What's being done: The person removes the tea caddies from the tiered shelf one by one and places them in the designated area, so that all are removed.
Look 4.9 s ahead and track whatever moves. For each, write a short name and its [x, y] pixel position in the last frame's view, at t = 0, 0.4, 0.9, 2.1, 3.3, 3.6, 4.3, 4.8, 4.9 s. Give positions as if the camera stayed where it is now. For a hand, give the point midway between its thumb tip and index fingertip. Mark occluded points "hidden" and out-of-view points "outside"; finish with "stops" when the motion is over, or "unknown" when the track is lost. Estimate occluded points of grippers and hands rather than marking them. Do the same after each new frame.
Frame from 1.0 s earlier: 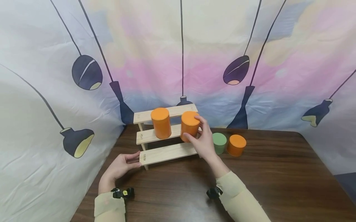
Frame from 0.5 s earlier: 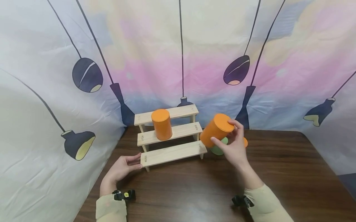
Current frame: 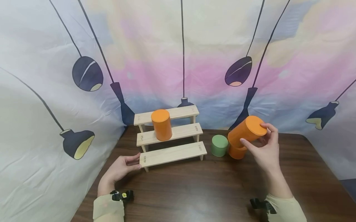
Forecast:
tall orange tea caddy: [247, 132] [256, 132] [268, 132] [269, 140] [259, 147] stops
right hand: [249, 132] [259, 129] [270, 129] [271, 136] [257, 142] [258, 144] [260, 142] [260, 137] [262, 136]

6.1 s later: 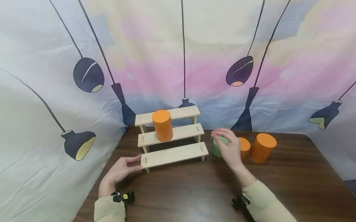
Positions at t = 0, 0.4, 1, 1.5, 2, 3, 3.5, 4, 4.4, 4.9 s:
tall orange tea caddy: [163, 126] [163, 126] [163, 126] [162, 125] [162, 126] [167, 128] [190, 134] [218, 141] [246, 139] [280, 134]
right hand: [208, 134] [182, 134] [159, 123] [155, 125] [155, 126] [160, 128] [188, 134] [218, 141] [248, 139] [283, 135]

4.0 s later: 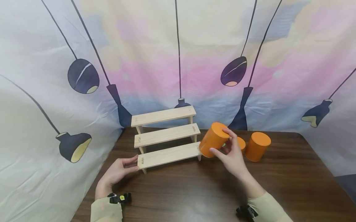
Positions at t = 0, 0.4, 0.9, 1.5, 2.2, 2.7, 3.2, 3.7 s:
tall orange tea caddy: [214, 140] [241, 138] [274, 133] [297, 134] [285, 144] [280, 148] stops
right hand: [214, 140] [242, 138] [276, 134] [297, 134] [286, 144] [281, 146] [278, 147] [278, 148]

